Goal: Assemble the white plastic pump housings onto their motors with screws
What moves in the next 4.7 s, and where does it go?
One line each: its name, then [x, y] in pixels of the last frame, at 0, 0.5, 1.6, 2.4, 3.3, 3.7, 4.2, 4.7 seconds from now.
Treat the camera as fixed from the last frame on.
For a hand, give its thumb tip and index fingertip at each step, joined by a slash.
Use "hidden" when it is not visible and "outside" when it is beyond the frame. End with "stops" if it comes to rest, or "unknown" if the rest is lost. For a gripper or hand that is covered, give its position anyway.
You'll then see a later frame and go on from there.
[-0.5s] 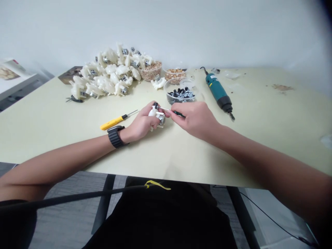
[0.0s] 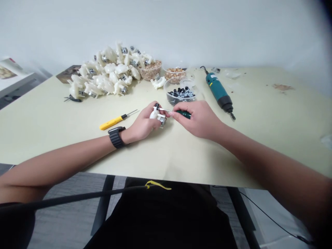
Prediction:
small green screwdriver: [179, 113] [180, 116] [169, 113] [178, 111] [169, 111] [177, 115] [179, 115] [180, 112]
left hand: [159, 127]/[159, 115] [161, 128]/[162, 117] [160, 128]/[163, 116] [155, 126]/[157, 113] [155, 126]/[159, 113] [158, 128]/[160, 116] [156, 128]/[162, 115] [152, 125]/[159, 113]
right hand: [170, 114]/[173, 118] [170, 114]/[178, 124] [167, 114]/[176, 126] [176, 115]/[176, 114] [171, 114]/[177, 116] [170, 114]/[175, 123] [169, 113]/[178, 123] [174, 113]/[173, 114]

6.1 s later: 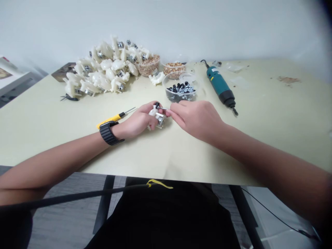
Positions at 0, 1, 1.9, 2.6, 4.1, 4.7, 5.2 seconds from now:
white pump housing with motor and black knob: [158, 116] [158, 114] [157, 114] [158, 115] [159, 112] [157, 108] [156, 108]
small green screwdriver: [168, 109] [182, 108] [179, 112] [167, 109] [165, 107] [177, 107] [176, 106]
left hand: [155, 127]/[159, 114] [156, 125]/[160, 112] [155, 124]/[160, 110] [159, 128]/[161, 113] [158, 123]/[162, 111] [154, 120]/[160, 107] [153, 118]/[159, 105]
right hand: [170, 112]/[176, 117] [174, 109]/[174, 112] [173, 114]/[171, 114] [170, 113]/[175, 119] [165, 106]/[176, 118] [169, 107]/[170, 114] [171, 108]/[171, 109]

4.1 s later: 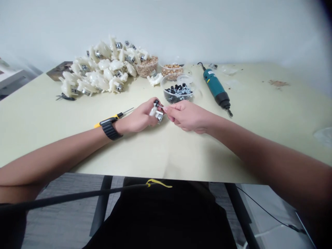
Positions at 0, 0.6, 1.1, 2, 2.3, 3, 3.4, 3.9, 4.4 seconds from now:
small green screwdriver: [163, 108] [175, 108] [174, 107] [174, 110] [165, 108] [175, 108] [164, 106] [175, 112] [166, 103]
left hand: [156, 123]/[160, 111] [153, 120]/[158, 107] [151, 118]/[157, 106] [156, 122]/[160, 110] [155, 123]/[160, 111] [150, 121]/[155, 109] [152, 121]/[157, 108] [156, 125]/[160, 112] [157, 120]/[161, 107]
right hand: [163, 107]/[174, 119] [167, 108]/[168, 115] [169, 108]/[169, 110] [167, 108]/[176, 117] [166, 108]/[175, 118] [170, 107]/[172, 113] [167, 109]/[170, 113] [166, 110]/[178, 120] [169, 104]/[177, 115]

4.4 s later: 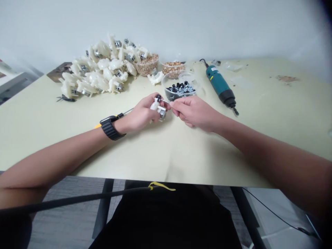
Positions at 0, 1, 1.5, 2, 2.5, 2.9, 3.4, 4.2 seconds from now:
small green screwdriver: [168, 102] [171, 106] [167, 107] [173, 111] [181, 106] [176, 108] [166, 105] [165, 107]
right hand: [170, 103]/[179, 115] [171, 108]/[175, 112] [170, 109]/[178, 117] [166, 110]/[178, 117] [175, 108]/[174, 111] [172, 109]/[171, 109] [169, 110]/[172, 111] [167, 107]/[174, 118]

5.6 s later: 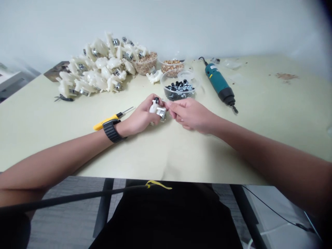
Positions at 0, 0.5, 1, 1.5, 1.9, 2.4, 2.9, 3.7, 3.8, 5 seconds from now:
white pump housing with motor and black knob: [158, 110] [168, 108] [174, 112] [175, 114] [174, 115] [175, 115] [171, 119] [67, 73] [14, 63] hidden
small green screwdriver: [165, 102] [183, 100] [188, 105] [189, 104] [189, 105] [189, 106] [186, 111] hidden hidden [167, 111]
left hand: [158, 122]/[160, 105] [165, 105]/[164, 99] [167, 115]/[161, 111] [167, 114]/[160, 113] [166, 115]/[160, 113] [166, 114]/[159, 117] [169, 130]/[172, 105] [80, 89]/[66, 65] [40, 74]/[13, 53] unknown
right hand: [163, 102]/[174, 115] [173, 110]/[169, 105] [179, 111]/[171, 108] [174, 111]/[171, 108] [178, 110]/[171, 107] [179, 111]/[172, 108] [177, 117]/[172, 108] unknown

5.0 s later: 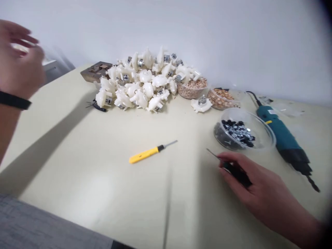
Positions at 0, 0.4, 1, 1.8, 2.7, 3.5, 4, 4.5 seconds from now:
small green screwdriver: [232, 168] [235, 173] [255, 176] stops
white pump housing with motor: [156, 104] [156, 105] [191, 117] [231, 192] [254, 210] [240, 176] [252, 177] [252, 177]
screw with black knob: hidden hidden hidden hidden [231, 126] [236, 121] [240, 124] [227, 168]
right hand: [223, 171]/[218, 160] [239, 173]/[230, 165] [244, 128]/[233, 130] [235, 130]/[224, 129] [226, 126]/[225, 127] [236, 115]/[228, 117] [235, 120]/[232, 119] [220, 166]/[242, 159]

